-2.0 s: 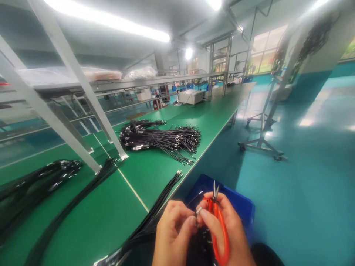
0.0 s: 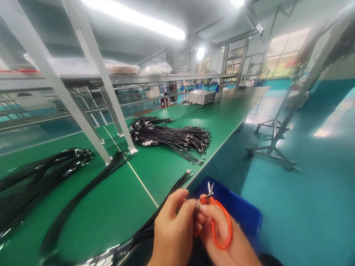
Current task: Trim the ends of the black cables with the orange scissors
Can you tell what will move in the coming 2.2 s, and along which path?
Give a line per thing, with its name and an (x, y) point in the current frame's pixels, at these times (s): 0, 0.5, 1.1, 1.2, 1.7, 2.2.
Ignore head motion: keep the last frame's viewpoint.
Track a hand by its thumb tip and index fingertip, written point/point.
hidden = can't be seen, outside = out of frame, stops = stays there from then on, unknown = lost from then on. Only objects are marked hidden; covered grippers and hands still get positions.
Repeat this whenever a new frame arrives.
orange-handled scissors: (216, 214) (217, 214) (225, 227) (227, 225) (223, 221) (214, 225)
left hand: (187, 208)/(194, 201) (194, 213)/(193, 219) (194, 212)/(193, 223) (195, 212)/(196, 224) (197, 216)/(194, 222) (197, 217)/(191, 222)
right hand: (198, 205)/(202, 199) (199, 199)/(207, 192) (208, 204)/(214, 201) (209, 205)/(213, 202) (206, 202)/(212, 198) (199, 211)/(200, 210)

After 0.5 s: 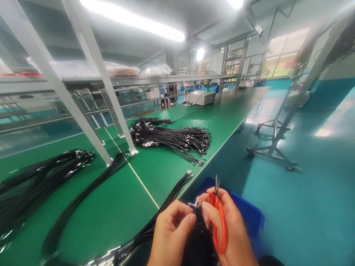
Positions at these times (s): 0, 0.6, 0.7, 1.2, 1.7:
orange-handled scissors: (219, 215) (226, 229) (229, 227) (225, 222) (215, 226)
right hand: (200, 200)/(208, 193) (210, 206)/(215, 202) (210, 206)/(215, 203) (207, 203)/(213, 199) (201, 213)/(201, 211)

